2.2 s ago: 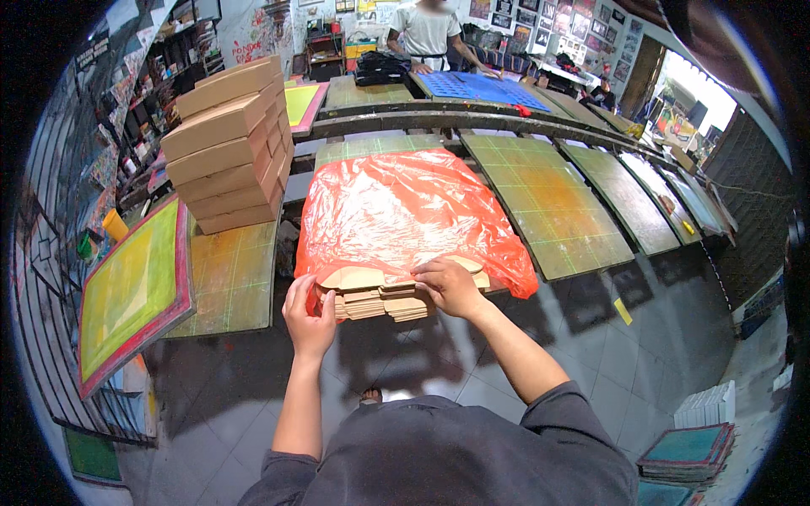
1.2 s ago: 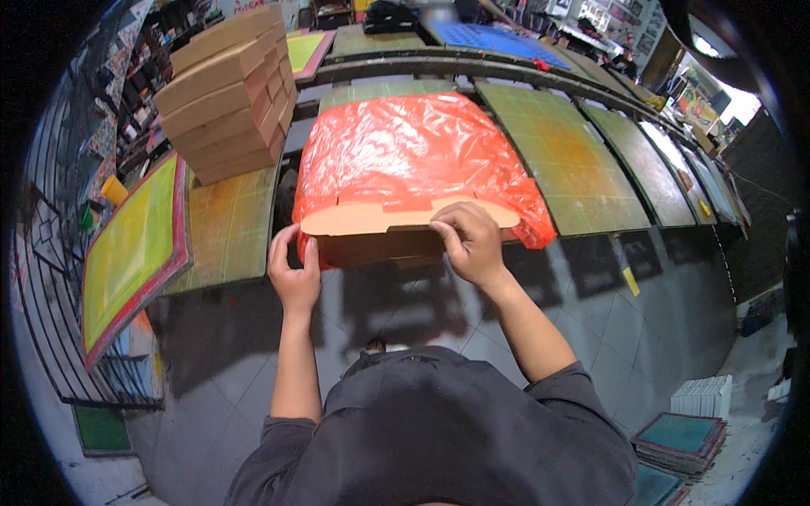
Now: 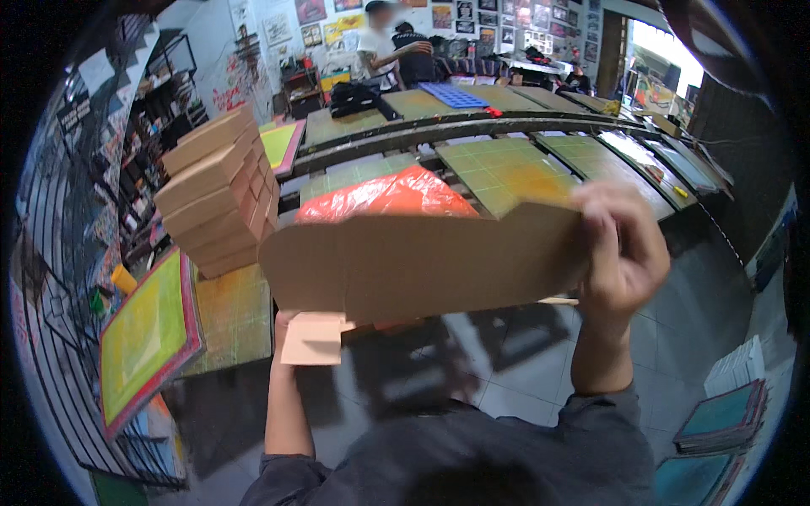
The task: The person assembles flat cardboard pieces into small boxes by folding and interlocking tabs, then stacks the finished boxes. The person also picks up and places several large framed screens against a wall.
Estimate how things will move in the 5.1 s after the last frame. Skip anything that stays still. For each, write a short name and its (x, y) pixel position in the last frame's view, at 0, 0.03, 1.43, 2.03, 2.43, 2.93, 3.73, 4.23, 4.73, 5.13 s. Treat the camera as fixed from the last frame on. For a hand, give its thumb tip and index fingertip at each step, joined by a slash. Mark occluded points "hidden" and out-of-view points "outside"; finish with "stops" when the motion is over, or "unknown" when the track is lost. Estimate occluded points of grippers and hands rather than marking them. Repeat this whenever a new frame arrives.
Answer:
brown cardboard folding box: (424, 272) (429, 250) (440, 231) (498, 169) (546, 199) (568, 218) (571, 211) (562, 225) (566, 219) (568, 217)
left hand: (322, 316)/(325, 308) (320, 312)/(323, 304) (490, 283)/(489, 264) (332, 225)/(334, 209) (442, 214)/(444, 188) (542, 266)/(549, 244) (541, 224)/(549, 215) (509, 247)/(517, 215) (506, 227)/(503, 209) (518, 208)/(520, 194)
right hand: (592, 206)/(589, 209) (591, 182)/(588, 182) (496, 239)/(503, 237) (575, 151)/(567, 147) (609, 212)/(605, 201) (616, 244)/(618, 228) (618, 265)/(614, 252) (614, 257)/(611, 255) (606, 247)/(609, 242) (607, 247)/(609, 242)

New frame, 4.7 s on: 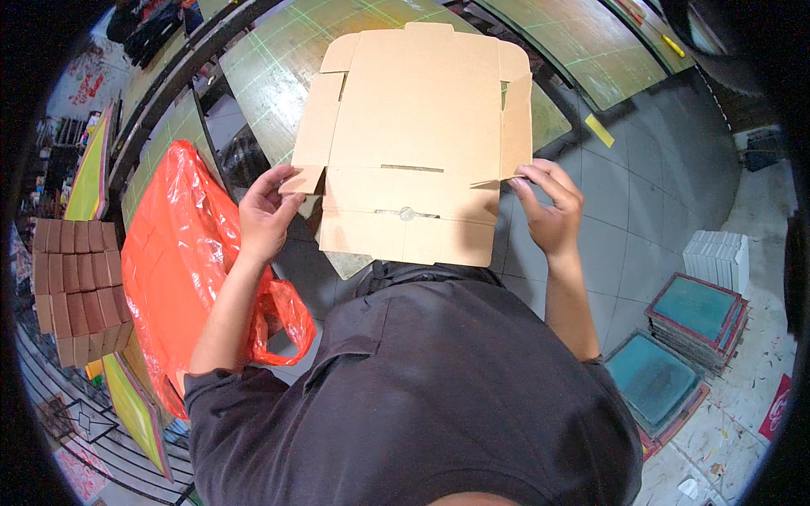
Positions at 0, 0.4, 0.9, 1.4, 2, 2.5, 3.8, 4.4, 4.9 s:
brown cardboard folding box: (415, 139) (417, 137) (424, 146) (429, 142) (430, 143) (432, 141) (426, 132) (429, 153) (426, 156)
left hand: (299, 195)/(288, 163) (305, 159)/(298, 133) (319, 184)/(309, 148) (347, 169)/(345, 154) (344, 181)/(352, 156) (325, 246)/(350, 140) (353, 153)/(338, 132) (337, 120)/(352, 117) (276, 123)/(325, 110)
right hand: (516, 181)/(523, 171) (519, 178)/(525, 169) (528, 179)/(531, 168) (511, 175)/(519, 161) (511, 175)/(516, 163) (513, 206)/(513, 159) (518, 145)/(526, 120) (520, 119)/(510, 113) (577, 103)/(511, 90)

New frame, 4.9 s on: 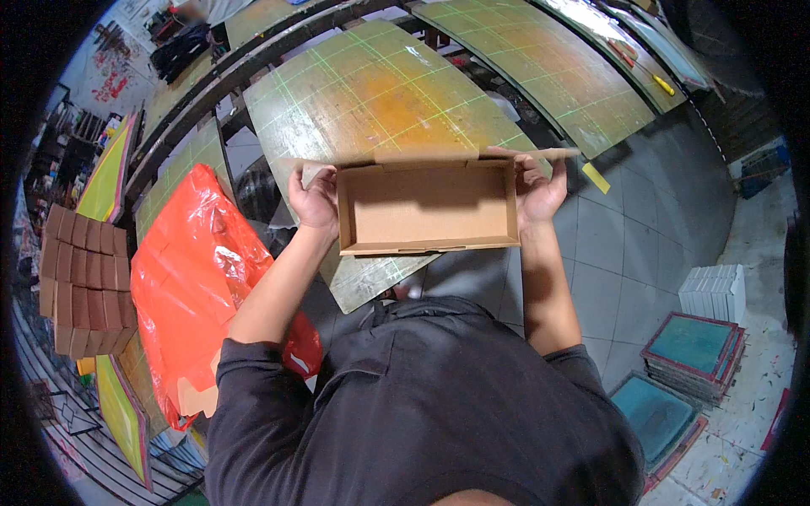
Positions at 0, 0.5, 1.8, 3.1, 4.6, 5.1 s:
brown cardboard folding box: (428, 205) (425, 189) (423, 196) (37, 342) (48, 322) (48, 322)
left hand: (296, 163)/(340, 156) (328, 172)/(346, 157) (399, 242)/(391, 207) unknown
right hand: (564, 155)/(506, 145) (525, 160)/(511, 133) (460, 234)/(471, 204) unknown

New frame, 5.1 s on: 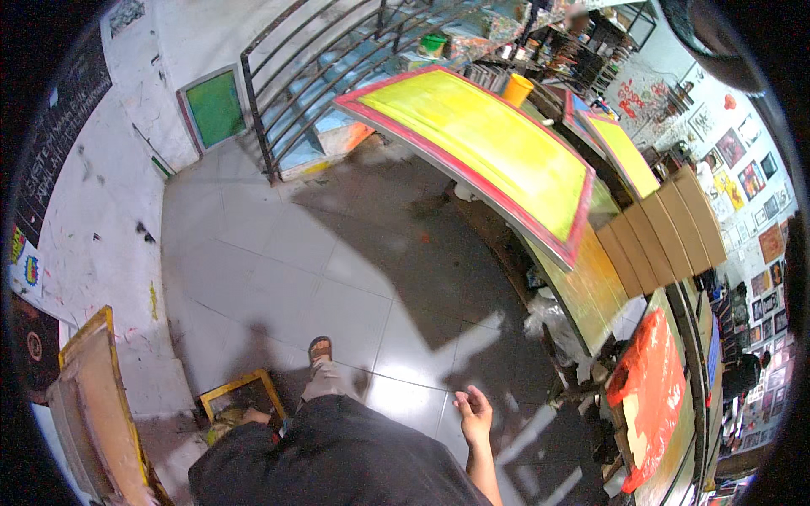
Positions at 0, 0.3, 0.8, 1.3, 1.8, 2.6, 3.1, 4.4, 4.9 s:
red-framed screen with stained yellow-green mesh: (487, 149) (487, 149) (487, 149) (479, 144) (450, 127) (198, 148) (190, 144) (198, 100) (207, 93)
left hand: (267, 417)/(263, 413) (251, 365)/(246, 367) (296, 105)/(298, 110) (379, 95)/(364, 106) (325, 113)/(323, 128) (193, 254)/(207, 259) (175, 353)/(194, 358) (178, 112)/(176, 122) (183, 104)/(183, 111)
right hand: (461, 399)/(468, 389) (403, 328)/(412, 319) (573, 221)/(581, 221) (581, 217)/(588, 233) (594, 185)/(590, 202) (231, 128)/(233, 115) (201, 129)/(204, 123) (209, 80)/(214, 83) (213, 79)/(215, 83)

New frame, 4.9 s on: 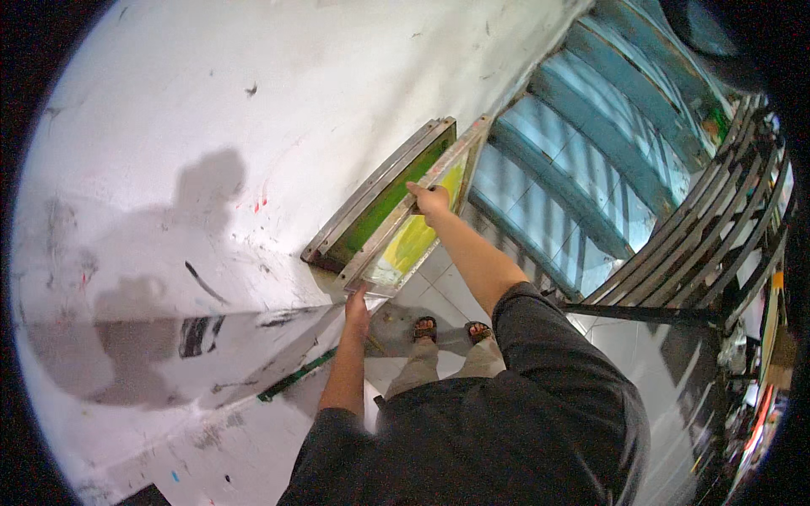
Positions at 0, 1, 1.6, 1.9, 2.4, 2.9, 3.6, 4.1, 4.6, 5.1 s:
red-framed screen with stained yellow-green mesh: (415, 230) (398, 229) stops
left hand: (367, 285)/(363, 286) (448, 304)/(439, 304) (617, 353)/(601, 350) (638, 325)/(629, 328) (694, 317)/(690, 317) (677, 258)/(668, 266) (728, 190)/(726, 193) (742, 173)/(740, 175) (773, 186)/(769, 184) (786, 225)/(783, 224)
right hand: (409, 185)/(417, 193) (554, 434)/(553, 434) (605, 451)/(606, 449) (650, 432)/(651, 429) (711, 403)/(711, 400) (742, 298)/(740, 293) (765, 251)/(764, 250) (773, 237)/(774, 239) (772, 243)/(771, 248) (787, 282)/(784, 288)

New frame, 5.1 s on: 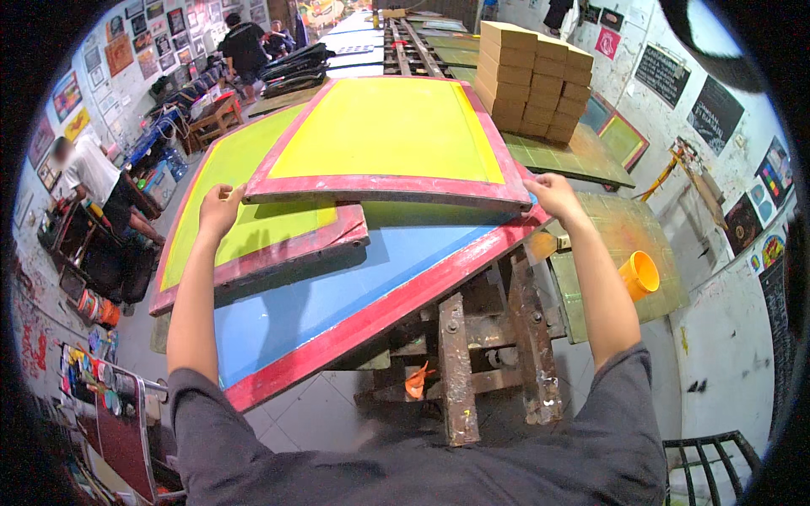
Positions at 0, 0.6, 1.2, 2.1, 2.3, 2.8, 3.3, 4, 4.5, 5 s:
red-framed yellow screen with yellow tape edges: (386, 139) (403, 139) (387, 90) outside hidden hidden (775, 368) (728, 349) (674, 342) (675, 353)
left hand: (240, 186)/(233, 194) (288, 160)/(292, 182) (239, 150)/(240, 176) (325, 52)/(328, 95) (467, 12)/(449, 66) unknown
right hand: (526, 180)/(534, 187) (513, 170)/(512, 183) (534, 138)/(550, 167) (778, 287)/(752, 297) unknown

